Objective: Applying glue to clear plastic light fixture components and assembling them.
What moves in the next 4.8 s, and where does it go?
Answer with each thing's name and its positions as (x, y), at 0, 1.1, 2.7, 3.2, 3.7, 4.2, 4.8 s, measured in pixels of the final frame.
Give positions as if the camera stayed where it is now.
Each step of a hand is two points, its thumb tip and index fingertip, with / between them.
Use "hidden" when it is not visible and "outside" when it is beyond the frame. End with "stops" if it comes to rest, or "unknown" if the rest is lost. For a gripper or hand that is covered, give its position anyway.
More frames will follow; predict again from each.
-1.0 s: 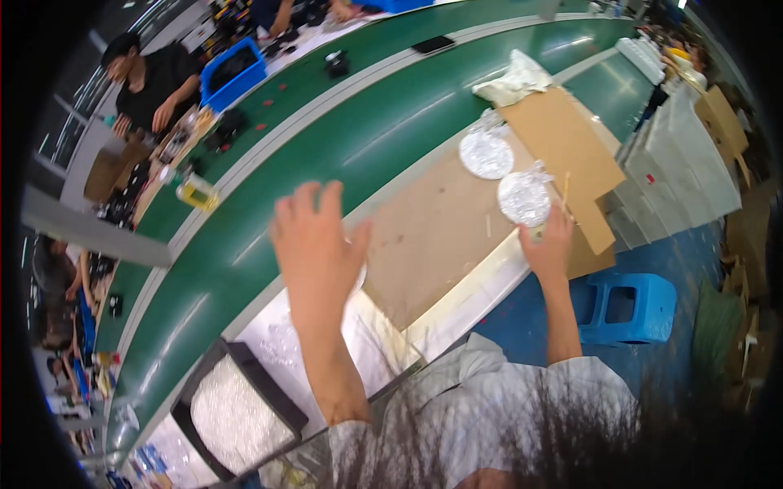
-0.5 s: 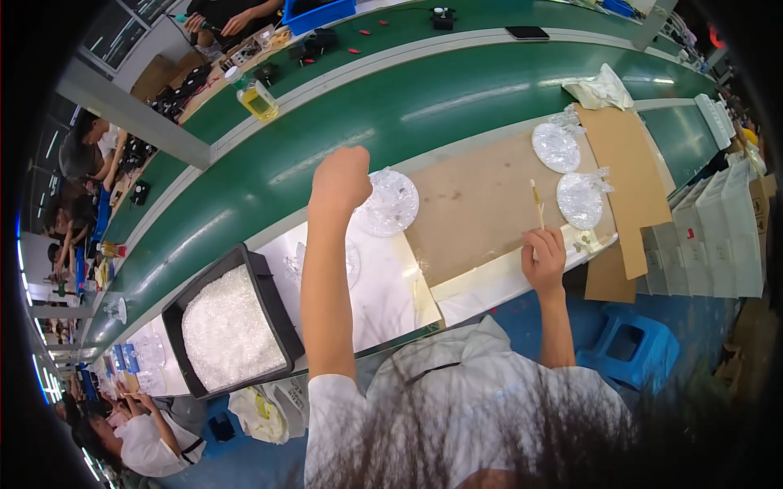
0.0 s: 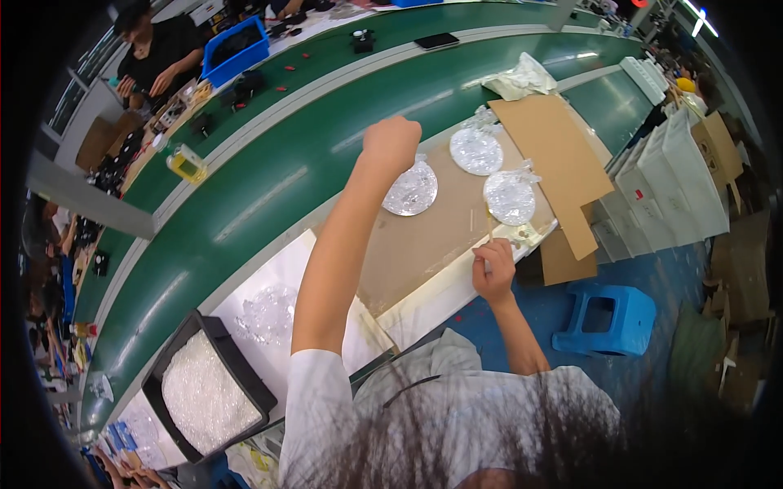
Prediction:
thin wooden glue brush: (489, 229) (489, 217) (562, 247) (448, 255) (304, 264) (297, 254) (306, 269)
clear plastic light fixture: (410, 187) (425, 169) (425, 169) (425, 169) (425, 169) hidden hidden
clear plastic light fixture: (272, 315) (272, 315) (468, 234) (470, 230) hidden hidden hidden
left hand: (394, 151)/(400, 146) (252, 270)/(229, 246) (464, 196)/(476, 194) (455, 203)/(456, 192) (265, 289)/(260, 290) (285, 304)/(278, 298) (284, 306)/(279, 300)
right hand: (480, 254)/(477, 251) (481, 249)/(478, 242) (539, 277)/(535, 269) (512, 280)/(509, 270) (327, 304)/(304, 304) (317, 301)/(298, 301) (313, 303)/(299, 305)

